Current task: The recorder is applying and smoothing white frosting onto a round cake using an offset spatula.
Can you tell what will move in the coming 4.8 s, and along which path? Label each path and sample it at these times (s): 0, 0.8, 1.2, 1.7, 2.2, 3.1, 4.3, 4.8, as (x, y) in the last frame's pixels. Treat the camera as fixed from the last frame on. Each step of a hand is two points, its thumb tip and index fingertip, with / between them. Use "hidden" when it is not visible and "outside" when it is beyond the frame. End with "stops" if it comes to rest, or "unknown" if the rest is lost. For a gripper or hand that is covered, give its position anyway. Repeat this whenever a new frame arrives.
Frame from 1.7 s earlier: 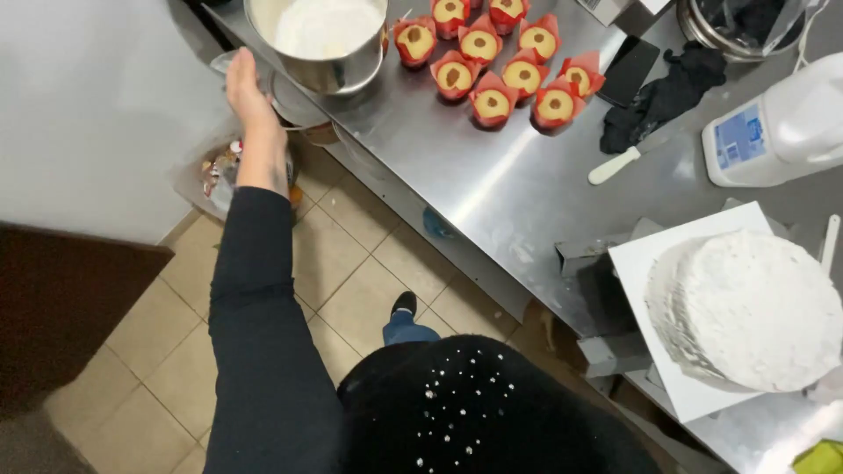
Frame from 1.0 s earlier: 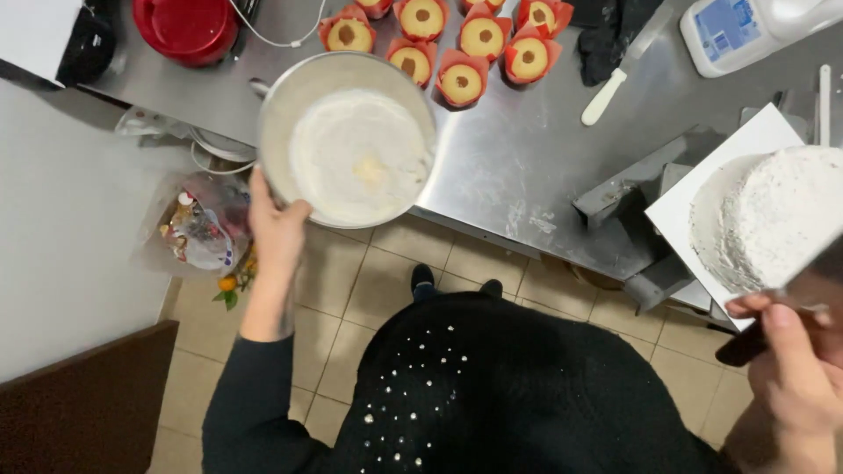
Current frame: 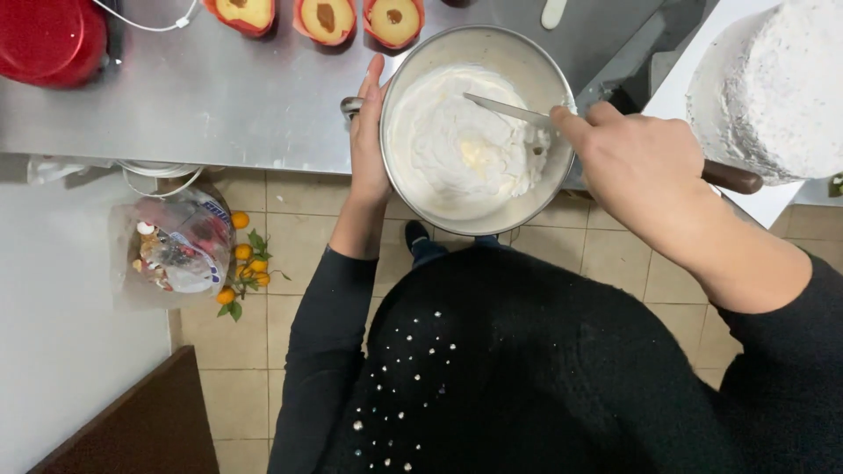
steel mixing bowl of frosting: (477, 130) (518, 146) (462, 120) (419, 127) stops
wooden-handled icing spatula: (593, 133) (555, 176) (655, 220) outside (821, 120) (774, 92) (790, 75) (788, 54)
white frosted cake on square board: (771, 92) (771, 92) (771, 92) (771, 92) (771, 92) (735, 83) (725, 79) (721, 75)
left hand: (368, 86)/(380, 55) (432, 93)/(426, 50) (368, 60)/(395, 37) (335, 181)/(370, 192) (611, 150)/(607, 130) (626, 124)/(630, 138) stops
right hand: (607, 148)/(561, 103) (557, 186)/(543, 156) (680, 234)/(659, 202) outside outside/(803, 110) (821, 121)/(784, 85) (834, 91)/(805, 61) (820, 73)/(808, 47)

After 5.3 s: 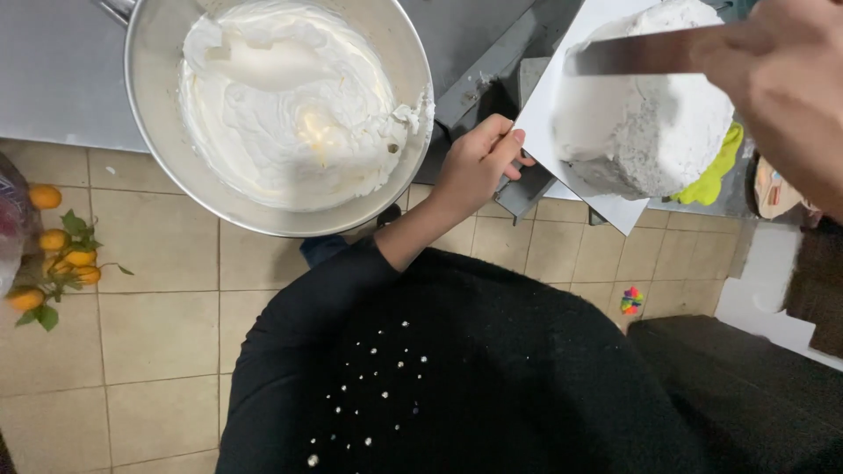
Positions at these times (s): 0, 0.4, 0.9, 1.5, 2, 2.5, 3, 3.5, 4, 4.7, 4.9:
wooden-handled icing spatula: (692, 51) (684, 166) (680, 158) (678, 90) (686, 68) (555, 68) (521, 137) (581, 135) (774, 156) (692, 150) (687, 168)
white frosted cake on square board: (640, 103) (641, 110) (637, 115) (631, 114) (637, 110) (637, 123) (680, 95) (670, 84) (655, 107) (644, 108) (646, 107)
left hand: (520, 132)/(524, 143) (513, 121)/(518, 135) (506, 89)/(515, 104) (546, 226)/(539, 225) (541, 204)/(544, 214) (549, 202)/(551, 184) (557, 216)/(563, 210) (561, 215)/(561, 204) (526, 152)/(529, 157) (528, 140)/(526, 155) (529, 142)/(528, 156)
right hand: (726, 89)/(712, 57) (727, 189)/(700, 148) (730, 181)/(691, 138) (705, 116)/(690, 78) (725, 98)/(701, 67) (675, 79)/(613, 47) (508, 167)/(467, 138) (625, 162)/(597, 135) (769, 188)/(826, 160) (745, 187)/(689, 143) (747, 211)/(690, 166)

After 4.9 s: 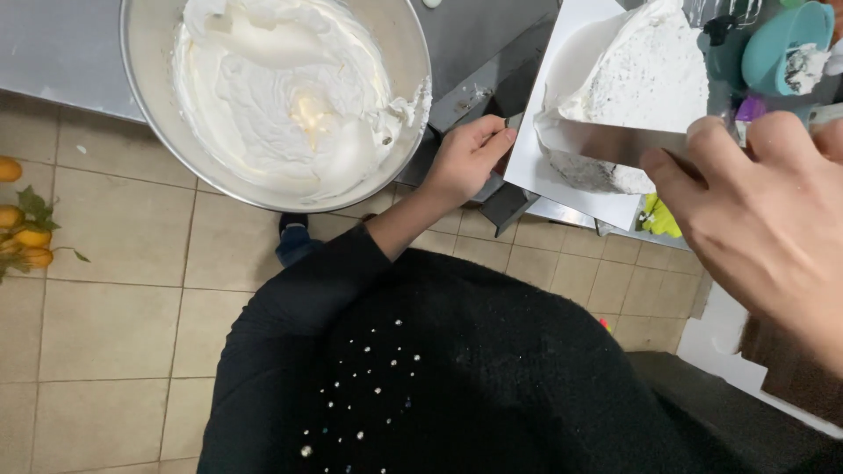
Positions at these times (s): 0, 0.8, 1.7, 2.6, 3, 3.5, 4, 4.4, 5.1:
wooden-handled icing spatula: (659, 149) (661, 80) (645, 157) (696, 71) (656, 126) (683, 14) (661, 136) outside (499, 79)
white frosted cake on square board: (622, 97) (620, 102) (624, 99) (619, 103) (618, 97) (623, 93) (623, 104) (621, 91) (637, 85)
left hand: (511, 133)/(509, 147) (513, 142)/(512, 154) (515, 146)/(513, 160) (513, 145)/(513, 159) (514, 146)/(515, 158) (518, 148)/(517, 159) (515, 144)/(512, 159) (513, 144)/(512, 156) (518, 162)/(528, 140)
right hand: (711, 189)/(661, 148) (713, 97)/(677, 72) (690, 212)/(657, 156) (729, 123)/(697, 78) (696, 160)/(664, 126) (705, 59)/(682, 36) (695, 165)/(674, 134) (699, 36)/(680, 20) (508, 86)/(469, 59)

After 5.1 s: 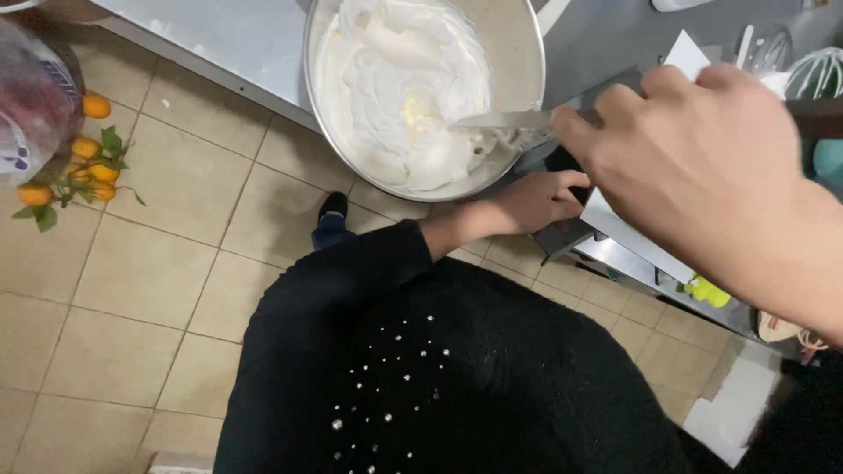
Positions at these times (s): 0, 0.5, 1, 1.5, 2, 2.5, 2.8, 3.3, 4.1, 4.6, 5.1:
wooden-handled icing spatula: (606, 120) (557, 159) (802, 181) (815, 144) (813, 93) (799, 99) (785, 81) (754, 131) (736, 194) (794, 45) (759, 226)
white frosted cake on square board: (711, 151) (713, 148) (701, 151) (696, 155) (701, 153) (696, 148) (697, 146) (692, 149) (694, 150) (700, 139) (693, 148)
left hand: (580, 201)/(591, 183) (577, 225)/(596, 209) (574, 226)/(588, 169) (580, 177)/(586, 165) (585, 180)/(593, 178) (579, 181)/(590, 176) (579, 181)/(591, 173) (578, 182)/(589, 176) (576, 181)/(588, 177) (580, 190)/(592, 180) (575, 179)/(586, 173)
right hand: (615, 127)/(581, 97) (570, 175)/(531, 140) outside/(833, 178) outside/(816, 133) (823, 157)/(803, 119) (812, 121)/(805, 101) (791, 119)/(787, 117) (770, 149)/(761, 118) (766, 225)/(739, 192) (829, 89)/(802, 56) (804, 262)/(770, 217)

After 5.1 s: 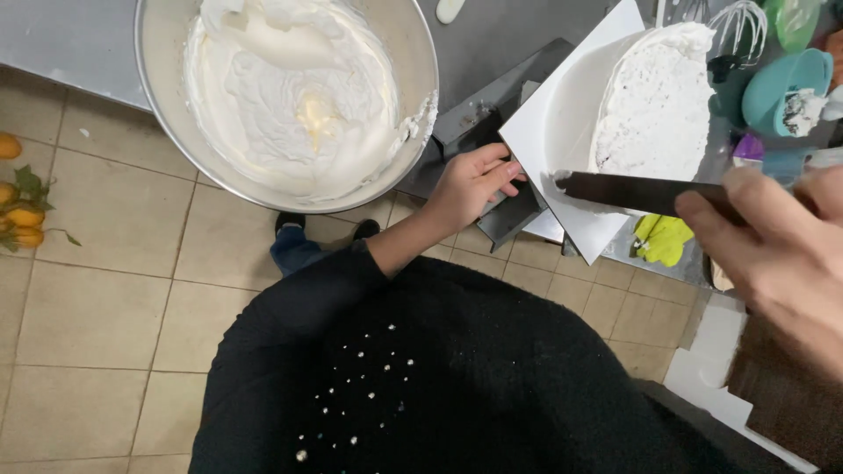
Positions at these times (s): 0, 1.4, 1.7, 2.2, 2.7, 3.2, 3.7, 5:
wooden-handled icing spatula: (692, 199) (468, 164) (509, 146) (620, 142) (484, 104) (487, 148) (761, 136) (705, 99)
white frosted cake on square board: (626, 121) (666, 107) (627, 105) (634, 109) (659, 119) (692, 113) (648, 127) (652, 117)
left hand: (515, 165)/(527, 156) (529, 171)/(533, 160) (521, 159)/(527, 156) (511, 153)/(523, 119) (549, 155)/(549, 122) (552, 170)/(549, 162) (536, 181)/(533, 119) (553, 206)/(563, 180)
right hand: (735, 232)/(701, 189) (456, 174)/(433, 140) (536, 174)/(499, 146) (649, 170)/(619, 126) (473, 125)/(429, 98) (485, 159)/(471, 132) (820, 164)/(799, 136) (739, 136)/(704, 98)

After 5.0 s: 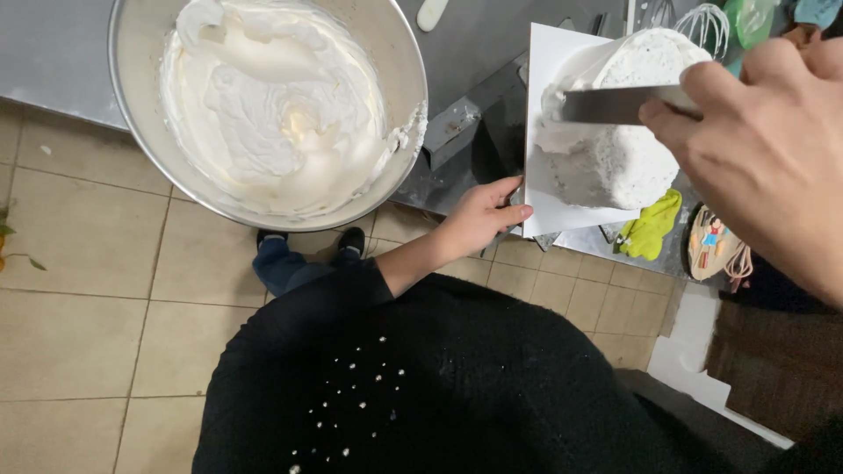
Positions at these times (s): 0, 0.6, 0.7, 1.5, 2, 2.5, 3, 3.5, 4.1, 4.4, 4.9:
wooden-handled icing spatula: (665, 104) (654, 75) (650, 82) (691, 35) (648, 143) (669, 36) (653, 142) (672, 16) (661, 182) (475, 121) (488, 134)
white frosted cake on square board: (619, 121) (604, 119) (599, 120) (604, 113) (601, 113) (598, 112) (617, 106) (610, 110) (609, 135) (618, 147) (618, 147)
left hand: (530, 211)/(539, 184) (528, 210)/(539, 180) (527, 212)/(536, 179) (529, 212)/(537, 183) (527, 213)/(535, 186) (528, 213)/(536, 182) (513, 186)/(521, 163) (524, 203)/(533, 180) (488, 159)/(496, 138) (464, 195)/(474, 173) (456, 221)/(471, 199)
right hand: (698, 139)/(665, 103) (681, 85)/(658, 70) (685, 106)/(666, 88) (713, 64)/(678, 41) (670, 155)/(650, 134) (701, 62)/(653, 54) (689, 164)/(656, 150) (763, 22)/(720, 9) (662, 206)/(660, 205) (525, 146)/(444, 106) (485, 146)/(426, 130)

